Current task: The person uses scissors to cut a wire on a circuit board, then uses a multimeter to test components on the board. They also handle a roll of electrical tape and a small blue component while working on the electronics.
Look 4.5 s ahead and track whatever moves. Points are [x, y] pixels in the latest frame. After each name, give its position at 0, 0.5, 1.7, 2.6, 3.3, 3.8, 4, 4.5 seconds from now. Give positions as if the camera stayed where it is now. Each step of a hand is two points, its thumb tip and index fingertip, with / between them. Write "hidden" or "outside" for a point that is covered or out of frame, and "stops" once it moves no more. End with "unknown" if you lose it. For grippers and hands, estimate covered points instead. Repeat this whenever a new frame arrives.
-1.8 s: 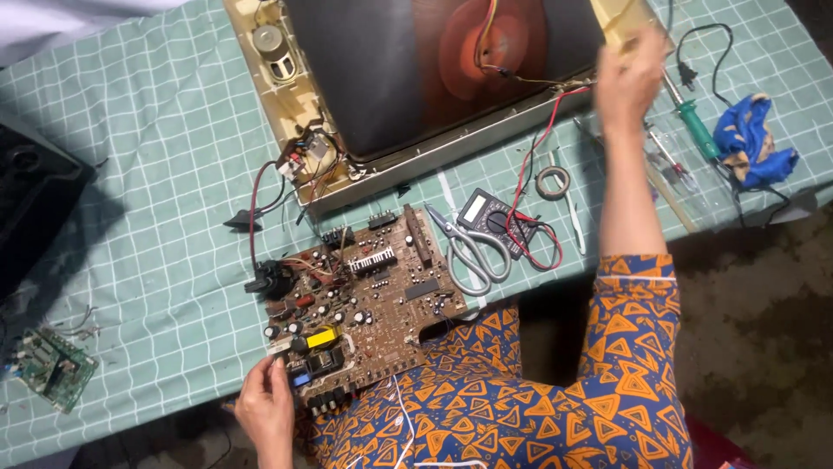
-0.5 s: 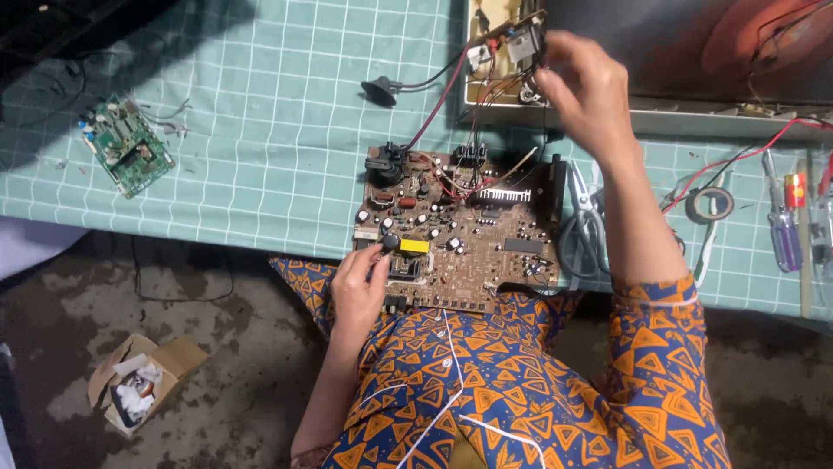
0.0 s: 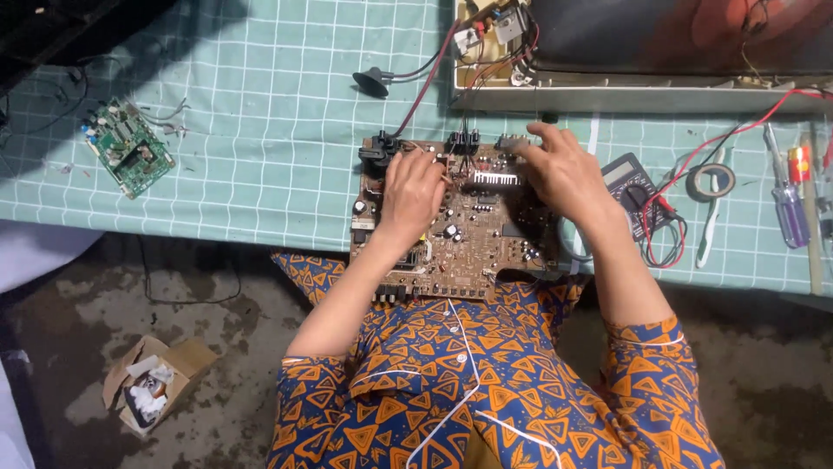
short gray wire: [165, 116] [165, 116] [165, 116] hidden [200, 94] [126, 50] [153, 107] [495, 232]
thin black wire: [536, 104] [606, 97] hidden hidden hidden hidden hidden [539, 111]
tan wire: [449, 163] [367, 119] [427, 160] [478, 119] stops
left hand: [442, 177]/[442, 165] [386, 165]/[393, 158] [379, 200]/[377, 184] [128, 61]/[120, 60] [145, 77]/[108, 55] [148, 84]/[146, 67] [171, 132]/[174, 117] [491, 258]/[497, 252]
right hand: [530, 165]/[519, 149] [691, 113]/[661, 113] [473, 139]/[468, 125] [535, 182]/[541, 165] [546, 199]/[549, 189] [535, 220]/[536, 210] [519, 234]/[519, 226] [505, 254]/[491, 241]

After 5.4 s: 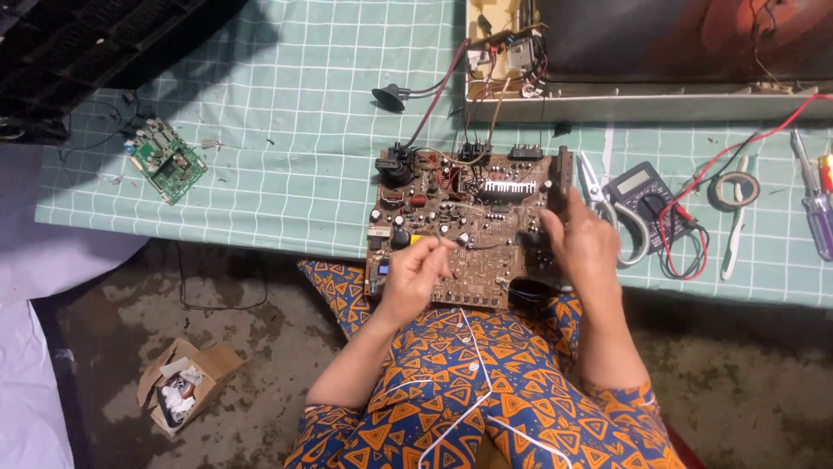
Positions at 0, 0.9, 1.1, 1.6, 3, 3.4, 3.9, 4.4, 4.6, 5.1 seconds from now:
roll of black electrical tape: [734, 190] [734, 190] [734, 190] [734, 190] [573, 228] [492, 242] [485, 243] [482, 249] [481, 249] [493, 246]
short gray wire: [471, 246] [523, 276] [531, 275] [504, 241] [520, 241] [482, 266] [472, 289] [473, 299] [475, 303] [498, 315]
left hand: [440, 247]/[457, 249] [462, 278]/[463, 284] [441, 273]/[442, 283] [459, 194]/[466, 189] [492, 250]/[495, 232] [497, 263]/[493, 252] [491, 260]/[489, 251] [494, 268]/[493, 258] [494, 269]/[493, 259] [503, 274]/[505, 257]
right hand: [540, 210]/[571, 189] [587, 225]/[575, 222] [596, 224]/[583, 216] [509, 253]/[501, 255] [562, 248]/[575, 242] [503, 260]/[507, 236] [513, 257]/[508, 257] [503, 253]/[502, 252] [505, 250]/[506, 252] [521, 252]/[523, 258]

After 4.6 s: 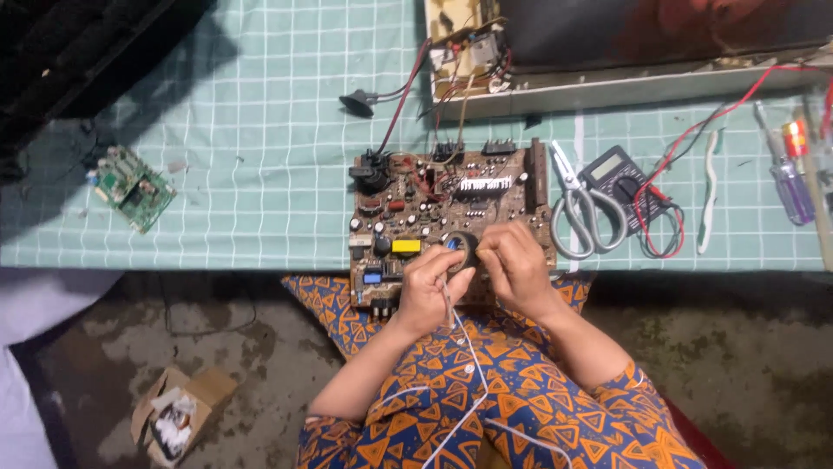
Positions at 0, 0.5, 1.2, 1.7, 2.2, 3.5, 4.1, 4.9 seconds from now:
roll of black electrical tape: [459, 249] [478, 246] [485, 253] [481, 248] [480, 249] [471, 241] [477, 249] [470, 253]
short gray wire: [448, 302] [457, 306] [465, 302] [455, 303] [457, 300] [467, 303] [452, 306] [450, 317]
left hand: [471, 267]/[469, 257] [479, 272]/[480, 254] [484, 272]/[484, 257] [481, 267]/[483, 251] [479, 271]/[481, 251] [483, 261]/[485, 240] [477, 272]/[485, 254] [477, 278]/[483, 260]
right hand: [480, 248]/[481, 250] [495, 248]/[497, 254] [502, 256]/[502, 259] [497, 251]/[492, 235] [492, 261]/[494, 244] [495, 247]/[498, 237] [510, 239]/[511, 239] [502, 251]/[502, 244]

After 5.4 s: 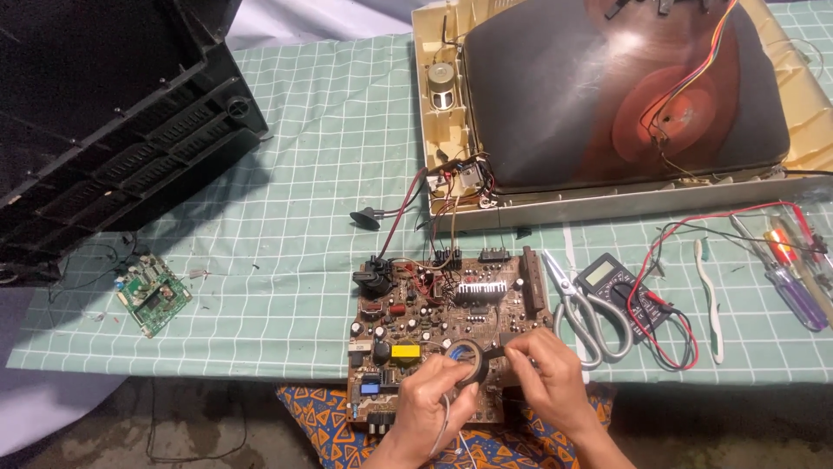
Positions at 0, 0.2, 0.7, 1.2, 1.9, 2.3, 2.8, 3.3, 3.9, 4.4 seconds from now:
roll of black electrical tape: [465, 361] [462, 360] [484, 413] [492, 371] [482, 372] [475, 373] [475, 373] [475, 373] hidden hidden
short gray wire: [444, 419] [441, 419] [453, 412] [453, 382] [513, 357] [551, 340] [511, 332] [465, 358] hidden hidden
tan wire: [453, 245] [453, 245] [453, 245] [453, 245] [453, 245] [424, 264] [387, 287] [397, 303] stops
left hand: [472, 388]/[478, 370] [467, 387]/[477, 369] [469, 391]/[478, 395] [438, 343]/[456, 341] [491, 346]/[506, 309] [458, 225]/[423, 182] [368, 292]/[384, 280] [443, 345]/[444, 322] [448, 352]/[448, 362] [453, 347]/[460, 347]
right hand: [510, 353]/[508, 357] [517, 356]/[514, 365] [504, 402]/[480, 394] [493, 351]/[479, 332] [491, 368]/[475, 350] [564, 312]/[546, 305] [522, 307]/[513, 310] [480, 324]/[490, 333] [465, 346]/[457, 332] [476, 340]/[472, 341]

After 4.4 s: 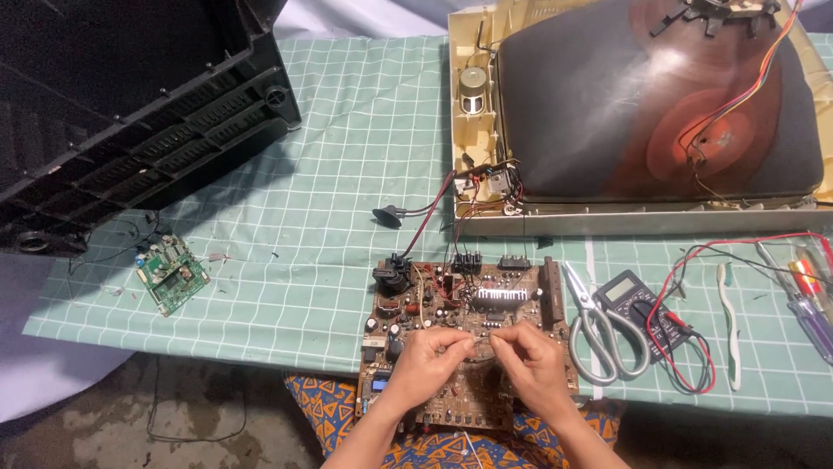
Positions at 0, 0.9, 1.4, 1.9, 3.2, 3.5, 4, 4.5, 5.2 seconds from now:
roll of black electrical tape: hidden [491, 373] [467, 370] [467, 348] [514, 399] hidden hidden hidden [487, 368]
short gray wire: hidden [516, 410] [491, 378] [484, 359] [496, 363] [494, 342] [495, 334] [497, 327] [502, 332]
left hand: [471, 346]/[478, 347] [455, 348]/[460, 359] [464, 366]/[468, 373] [461, 350]/[470, 355] [478, 339]/[483, 346] [477, 341]/[484, 331] [471, 349]/[485, 333] [476, 343]/[486, 332] [479, 344]/[485, 343]
right hand: [493, 341]/[490, 342] [508, 353]/[516, 364] [487, 349]/[490, 350] [488, 344]/[475, 323] [511, 383]/[510, 390] [493, 355]/[491, 359] [490, 346]/[488, 350] [486, 347]/[483, 346] [506, 350]/[504, 337]

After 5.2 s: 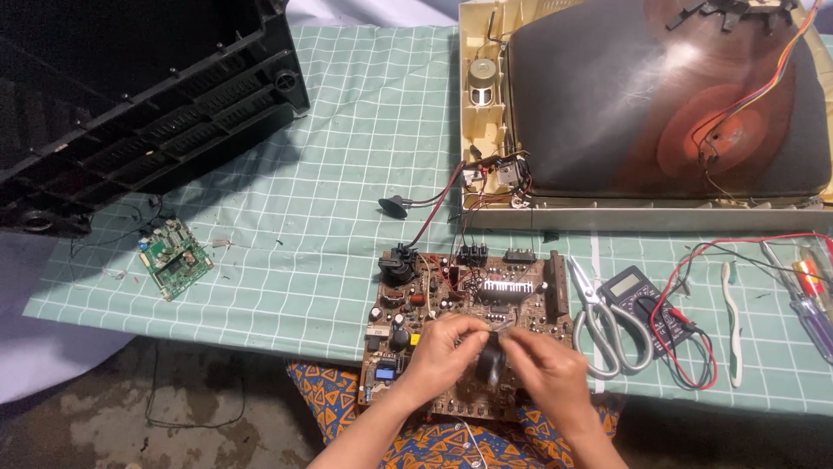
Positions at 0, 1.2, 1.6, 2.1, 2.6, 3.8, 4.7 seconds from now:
roll of black electrical tape: [491, 361] [487, 338] [482, 326] [481, 332] [486, 335] [500, 310] [501, 326]
short gray wire: [506, 326] [512, 309] [514, 309] [514, 321] [513, 358] [518, 368] [511, 366]
left hand: [483, 337]/[489, 337] [469, 332]/[480, 318] [476, 333]/[478, 328] [475, 330]/[478, 326] [480, 348]/[488, 344] [487, 339]/[486, 340] [478, 329]/[488, 305]
right hand: [510, 344]/[508, 331] [490, 330]/[492, 327] [492, 329]/[494, 325] [506, 344]/[513, 327] [492, 324]/[514, 352] [508, 316]/[503, 319] [512, 351]/[508, 353]

